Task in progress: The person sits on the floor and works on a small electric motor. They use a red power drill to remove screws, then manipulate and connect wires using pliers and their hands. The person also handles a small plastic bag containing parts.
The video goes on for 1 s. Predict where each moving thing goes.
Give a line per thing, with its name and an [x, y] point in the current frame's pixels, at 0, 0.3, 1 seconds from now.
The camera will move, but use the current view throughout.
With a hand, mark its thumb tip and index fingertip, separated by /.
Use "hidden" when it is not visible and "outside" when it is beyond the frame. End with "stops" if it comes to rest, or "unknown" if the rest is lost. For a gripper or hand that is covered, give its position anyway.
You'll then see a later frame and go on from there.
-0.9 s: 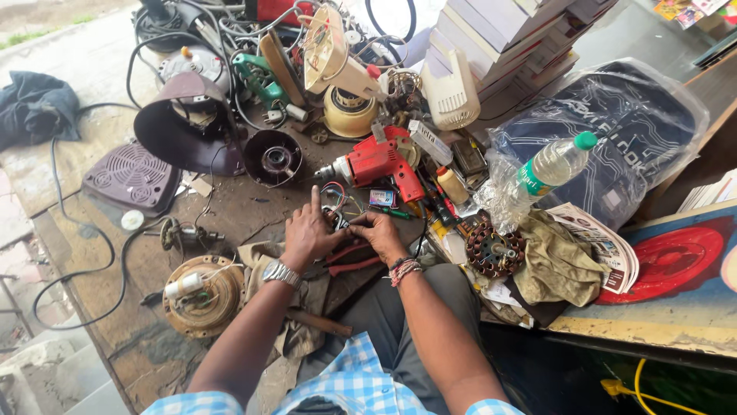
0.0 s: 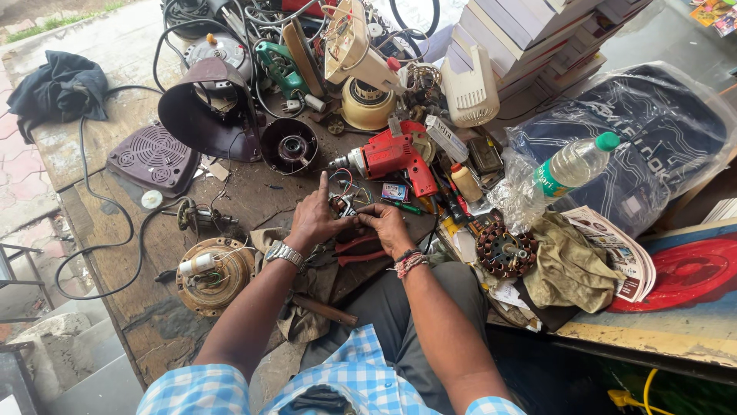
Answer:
small metal screwdriver: [360, 214] [363, 214] [403, 222]
right hand: [355, 212]/[353, 208] [357, 215]/[353, 208] [406, 216]/[408, 212]

